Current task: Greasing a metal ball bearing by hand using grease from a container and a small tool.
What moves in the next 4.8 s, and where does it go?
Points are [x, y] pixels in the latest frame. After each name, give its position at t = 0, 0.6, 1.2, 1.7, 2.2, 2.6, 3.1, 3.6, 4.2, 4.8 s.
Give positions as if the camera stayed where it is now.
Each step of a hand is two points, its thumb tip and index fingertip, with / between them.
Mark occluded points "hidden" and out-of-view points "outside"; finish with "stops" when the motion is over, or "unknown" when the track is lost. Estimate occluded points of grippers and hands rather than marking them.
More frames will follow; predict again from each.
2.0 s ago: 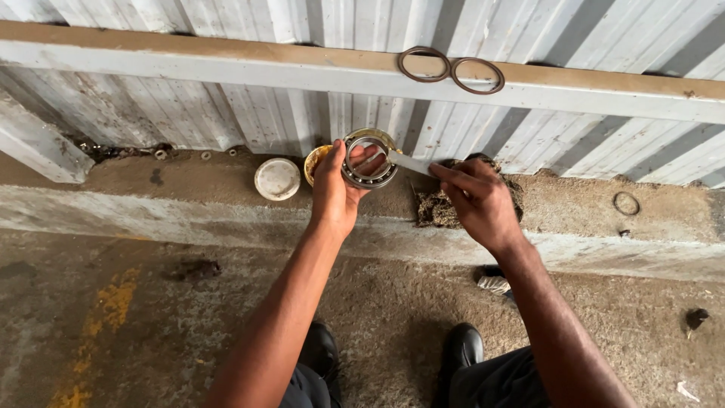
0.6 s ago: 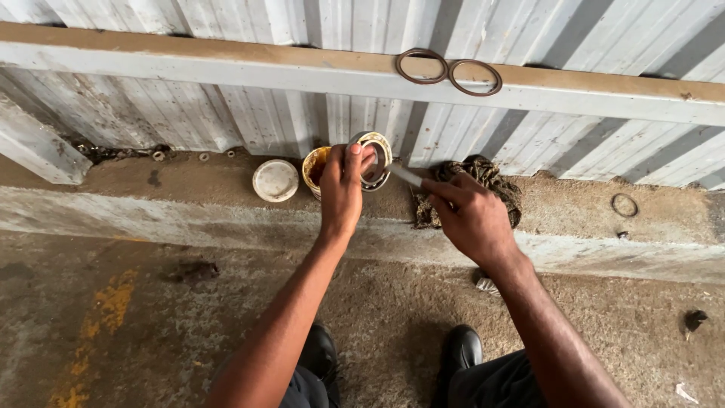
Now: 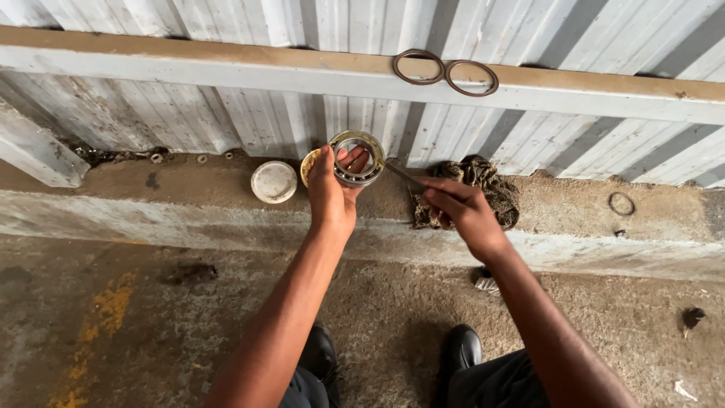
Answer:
metal ball bearing: [356, 159] [346, 158] [355, 156] [353, 149] [362, 155] [358, 155] [378, 173] [330, 156] [293, 164] [294, 160]
flat metal spatula strip: [415, 181] [416, 175] [413, 176] [421, 191] [420, 175] [441, 185] [412, 174] [403, 188] [338, 170] hidden
left hand: [323, 148]/[342, 150] [318, 150]/[334, 150] [332, 144]/[347, 145] [326, 140]/[343, 140] [332, 143]/[350, 141] [331, 142]/[349, 140] [364, 153]/[372, 155] [310, 144]/[322, 142] [264, 158]/[281, 159] [262, 154]/[281, 156]
right hand: [433, 197]/[421, 196] [440, 194]/[430, 183] [436, 197]/[425, 184] [446, 201]/[431, 200] [437, 200]/[429, 177] [458, 198]/[446, 186] [432, 197]/[422, 178] [421, 203]/[413, 197] [337, 175]/[339, 172] [343, 180]/[352, 179]

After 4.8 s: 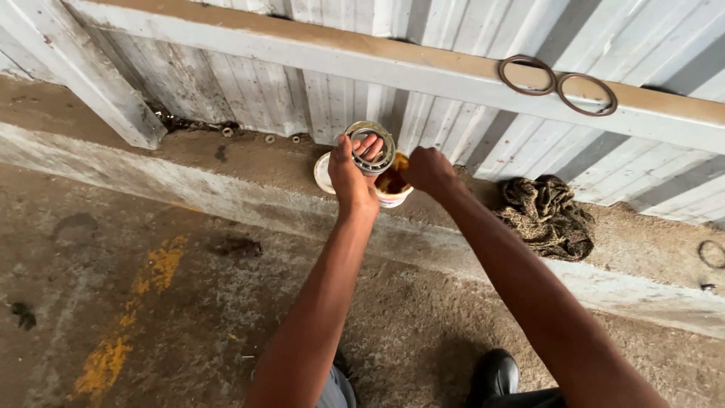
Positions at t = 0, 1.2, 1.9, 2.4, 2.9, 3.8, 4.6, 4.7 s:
metal ball bearing: [368, 147] [446, 185] [440, 189] [429, 168] [423, 162] [445, 167] [472, 179] [471, 181]
flat metal spatula strip: hidden [514, 187] [516, 193] [483, 195] [489, 204] [496, 212] [533, 189] [524, 192]
left hand: [338, 136]/[354, 140] [462, 177]/[454, 190] [441, 166]/[439, 173] [409, 148]/[425, 151] [402, 144]/[415, 144] [439, 158]/[443, 159] [439, 176]/[458, 182] [442, 176]/[458, 183]
right hand: [406, 173]/[414, 174] [516, 222]/[510, 208] [517, 225]/[508, 211] [505, 214]/[496, 198] [506, 216]/[494, 204] [508, 229]/[494, 218] [530, 207]/[518, 192] [525, 208]/[515, 193]

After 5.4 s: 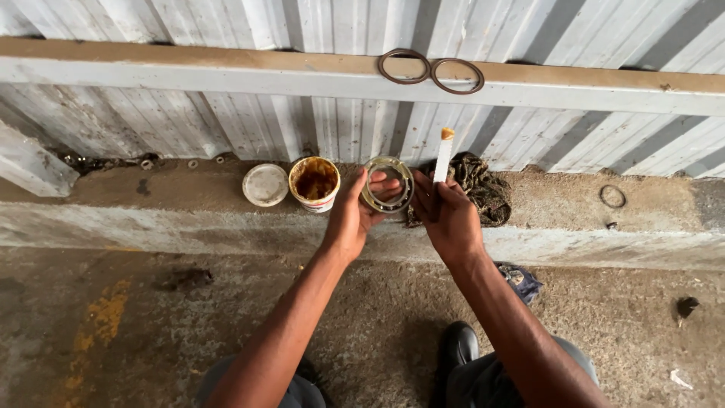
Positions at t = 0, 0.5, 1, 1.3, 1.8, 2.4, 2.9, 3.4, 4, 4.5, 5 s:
metal ball bearing: [386, 185] [353, 170] [351, 170] [350, 168] [348, 169] [349, 165] [347, 169] [293, 168] [283, 169] [295, 161] [323, 170]
flat metal spatula strip: [442, 167] [402, 170] [417, 193] [411, 180] [388, 177] [407, 176] [399, 201] [345, 184] [336, 189] [377, 170] [372, 181]
left hand: [360, 171]/[384, 176] [322, 157]/[347, 162] [327, 153]/[344, 161] [325, 154]/[343, 163] [317, 159]/[341, 165] [326, 154]/[341, 156] [338, 162]/[341, 162] [265, 165]/[283, 166] [255, 169]/[273, 167] [264, 161]/[283, 161] [295, 166]/[313, 172]
right hand: [444, 183]/[436, 177] [430, 190]/[413, 172] [451, 198]/[424, 188] [436, 201]/[420, 184] [409, 201]/[399, 185] [427, 196]/[415, 184] [408, 218]/[400, 211] [357, 189]/[352, 182] [337, 186]/[340, 188] [395, 180]/[391, 178] [403, 202]/[388, 188]

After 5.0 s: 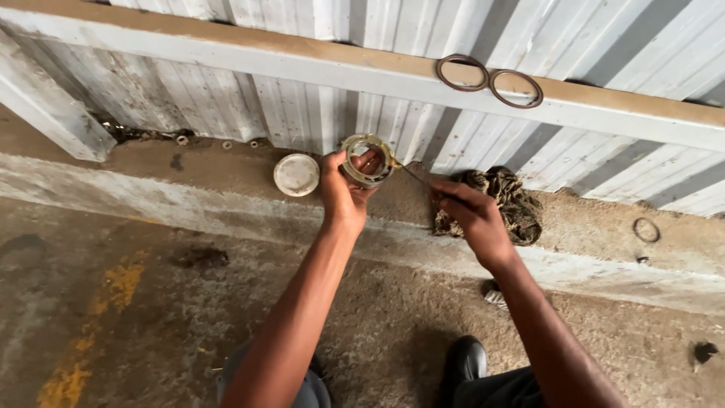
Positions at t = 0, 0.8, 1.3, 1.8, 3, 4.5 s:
metal ball bearing: [367, 160] [376, 157] [378, 160] [341, 151] [351, 155] [368, 144]
flat metal spatula strip: [417, 178] [440, 181] [418, 194] [413, 185] [402, 209] [403, 195]
left hand: [339, 152]/[356, 161] [361, 152]/[373, 155] [369, 153]/[378, 149] [320, 147]/[329, 140] [331, 151]/[344, 149] [351, 148]/[361, 139]
right hand: [447, 203]/[432, 187] [456, 193]/[441, 185] [448, 204]/[434, 196] [432, 195]/[420, 187] [413, 208]/[409, 208] [424, 218]/[415, 207]

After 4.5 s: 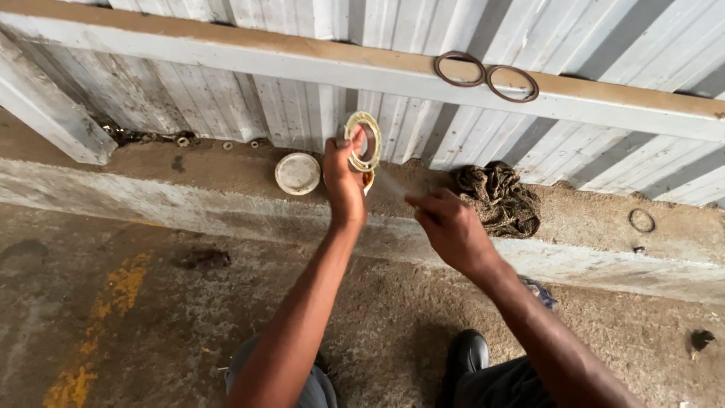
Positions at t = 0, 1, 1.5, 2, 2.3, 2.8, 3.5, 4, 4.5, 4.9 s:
metal ball bearing: [362, 141] [324, 141] [342, 143] [373, 186] [377, 181] [384, 144] [398, 133] [391, 125] [401, 132] [396, 130]
flat metal spatula strip: [399, 190] [406, 175] [410, 169] [443, 164] [442, 162] [428, 176] [431, 170] [434, 192] [437, 168] [425, 175]
left hand: [346, 144]/[356, 136] [302, 143]/[317, 136] [314, 135]/[333, 125] [385, 171]/[377, 186] [385, 170]/[382, 174] [377, 146]/[378, 139] [398, 146]/[395, 126] [387, 137]/[386, 116] [400, 153]/[398, 130] [405, 156]/[396, 123]
right hand: [420, 213]/[411, 202] [345, 184]/[350, 183] [430, 181]/[424, 177] [453, 193]/[444, 185] [451, 180]/[441, 182] [443, 191]/[432, 187] [441, 194]/[437, 175] [444, 197]/[436, 192] [448, 189]/[444, 171] [436, 198]/[431, 178]

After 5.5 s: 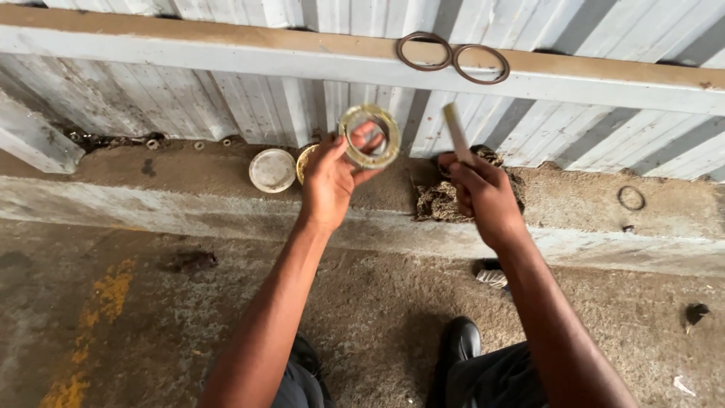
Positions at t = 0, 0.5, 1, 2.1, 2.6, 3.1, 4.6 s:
metal ball bearing: [369, 136] [408, 169] [421, 181] [307, 144] [309, 149] [304, 156] [299, 151]
flat metal spatula strip: [459, 138] [449, 148] [452, 158] [384, 177] [375, 167] [361, 164] [365, 153]
left hand: [343, 140]/[356, 135] [379, 158]/[407, 159] [412, 185]/[408, 187] [292, 154]/[297, 152] [294, 158]/[301, 157] [290, 166]/[294, 163] [281, 166]/[292, 157]
right hand: [456, 172]/[443, 167] [446, 169]/[444, 179] [447, 174]/[430, 167] [393, 184]/[390, 187] [389, 181]/[381, 178] [380, 173]/[377, 171] [389, 156]/[385, 158]

